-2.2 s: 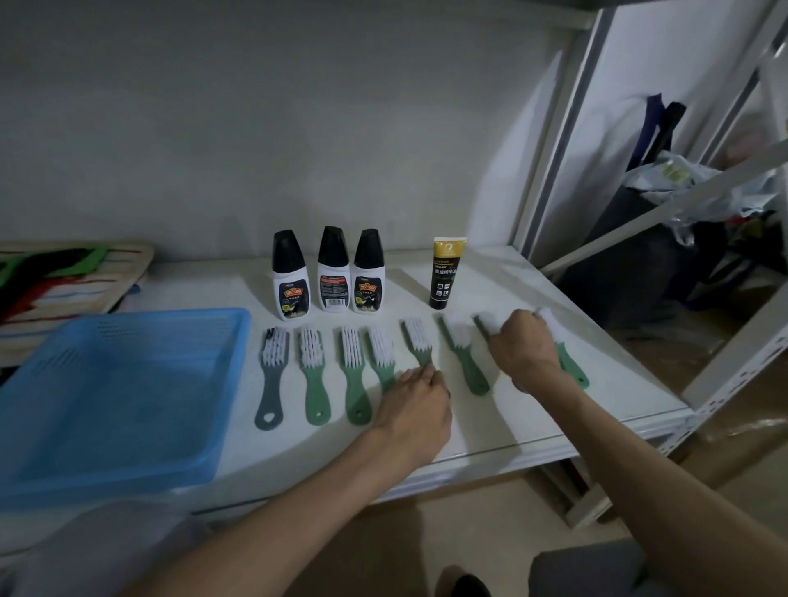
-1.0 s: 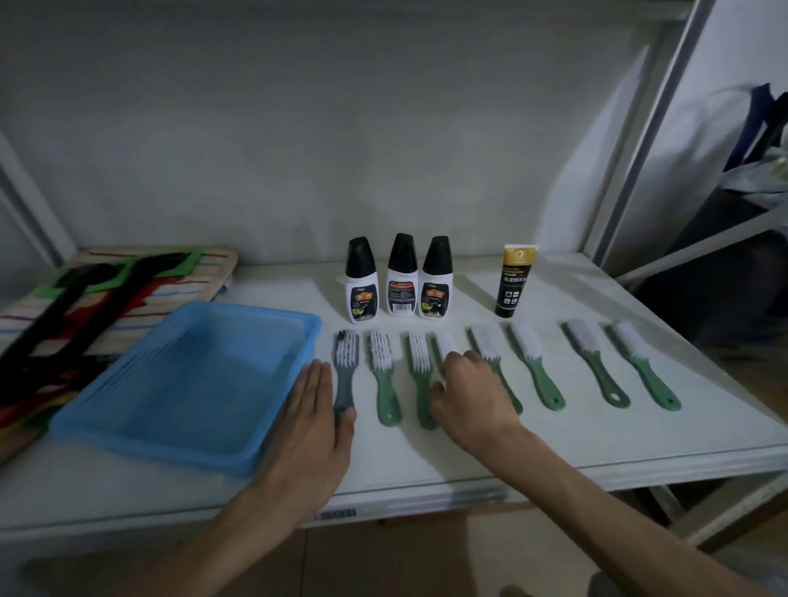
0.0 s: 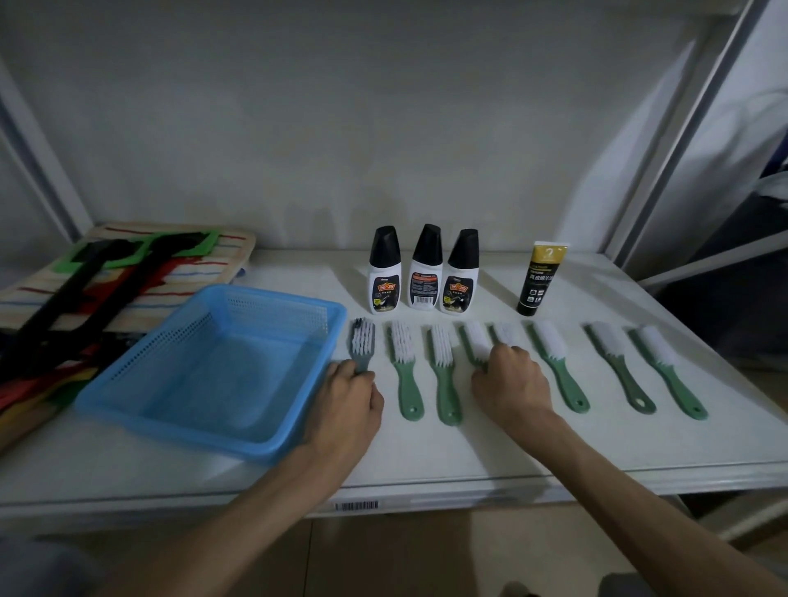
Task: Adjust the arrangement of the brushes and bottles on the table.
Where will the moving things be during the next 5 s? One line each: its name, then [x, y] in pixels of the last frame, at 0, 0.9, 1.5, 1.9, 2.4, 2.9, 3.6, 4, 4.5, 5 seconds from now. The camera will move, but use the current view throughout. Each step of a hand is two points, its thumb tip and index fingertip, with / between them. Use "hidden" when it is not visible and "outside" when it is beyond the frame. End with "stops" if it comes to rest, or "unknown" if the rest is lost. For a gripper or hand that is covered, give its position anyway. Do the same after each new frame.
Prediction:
white bottle with black cap: [385, 270] [385, 270] [385, 270] [385, 270] [372, 266] [356, 261] stops
white bottle with black cap: [426, 267] [426, 267] [426, 267] [426, 267] [418, 266] [409, 268] [416, 264] stops
left hand: [367, 392]/[366, 386] [414, 408]/[415, 393] [430, 324]/[436, 322] [400, 231]/[375, 214] [384, 247]/[375, 228] [362, 239]/[357, 217] [367, 251]/[358, 221] [368, 254]/[348, 222] stops
right hand: [491, 367]/[494, 367] [452, 381]/[459, 378] [468, 293]/[478, 297] [456, 212]/[452, 202] [407, 238]/[413, 222] [410, 229]/[408, 215] [424, 230]/[413, 215] [447, 244]/[461, 219] [472, 253]/[465, 236] [486, 248]/[477, 232]

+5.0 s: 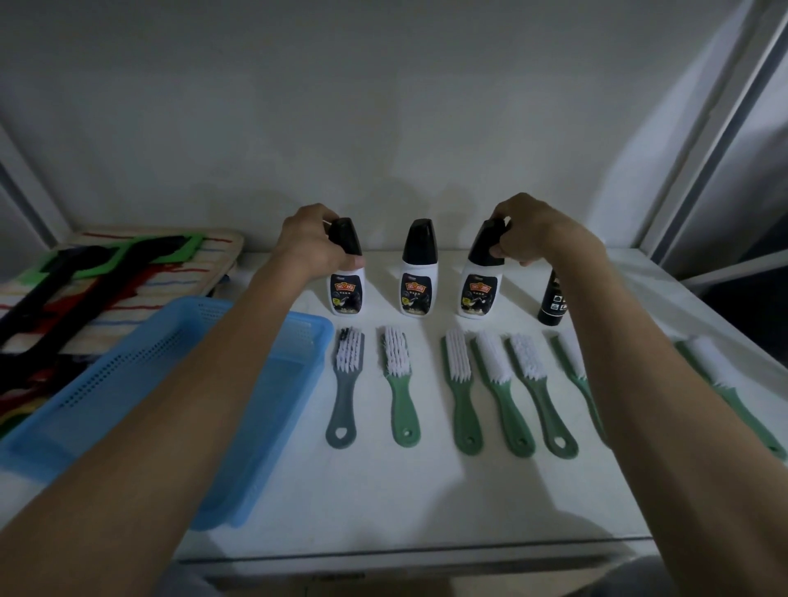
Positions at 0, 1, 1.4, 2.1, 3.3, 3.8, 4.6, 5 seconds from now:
dark green brush: [540, 393] [540, 393] [540, 393] [540, 393] [540, 393] [540, 393] [550, 368] [557, 392]
green brush: [580, 383] [580, 383] [580, 383] [580, 383] [580, 383] [690, 435] [682, 437] [682, 437]
dark green brush: [685, 392] [685, 392] [685, 392] [685, 392] [685, 392] [685, 392] [685, 392] [673, 378]
black and yellow tube: [557, 294] [556, 281] [545, 276] stops
left hand: [365, 261]/[336, 222] [350, 264]/[330, 222] [351, 269]/[334, 229] [348, 245]/[321, 182] [432, 436]/[429, 387] [488, 481]/[483, 443] [544, 441]/[534, 402] [557, 433]/[530, 374]
right hand: [500, 248]/[490, 229] [567, 266]/[565, 259] [569, 259]/[556, 243] [569, 251]/[603, 230] [642, 400]/[657, 398] [601, 406]/[601, 397] [556, 398]/[559, 391] [622, 372]/[624, 367]

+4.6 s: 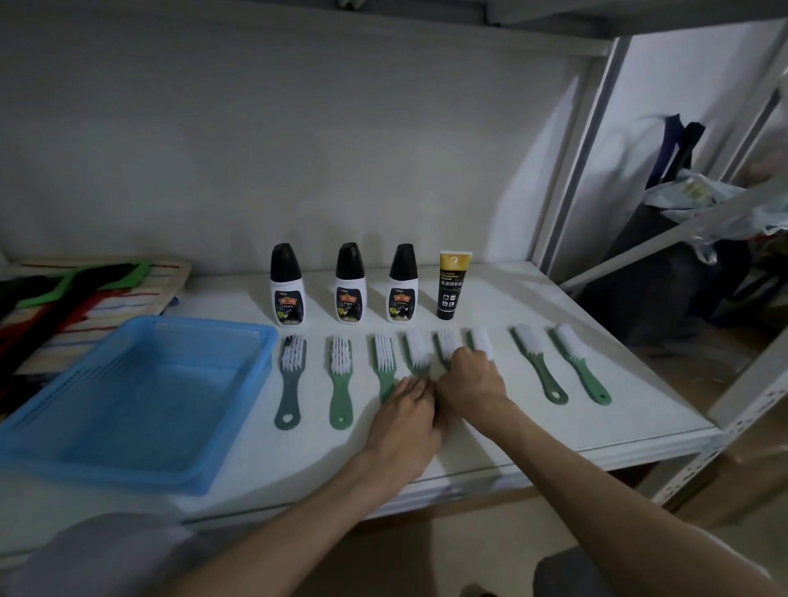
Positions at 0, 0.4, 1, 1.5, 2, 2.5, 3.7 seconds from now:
dark green brush: [451, 352] [455, 369] stops
green brush: [484, 347] [484, 347] [484, 347] [488, 364] [494, 366] stops
dark green brush: [539, 363] [531, 352] [521, 339] [522, 339] [524, 342] [529, 363] [529, 363]
green brush: [580, 364] [580, 364] [580, 364] [580, 364] [580, 364] [575, 352] [570, 379]
blue plastic basket: [145, 396] [145, 396] [145, 396] [145, 396] [145, 396] [145, 396] [160, 388]
left hand: [441, 402]/[439, 378] [448, 394]/[432, 355] [444, 400]/[433, 358] [441, 397]/[430, 354] [444, 399]/[433, 358] [438, 393]/[427, 352] [259, 362]/[242, 379]
right hand: [454, 373]/[458, 369] [498, 349]/[502, 346] [499, 359]/[515, 355] [495, 367]/[505, 361] [498, 368]/[507, 359] [566, 372]/[585, 364] [544, 321]/[562, 315]

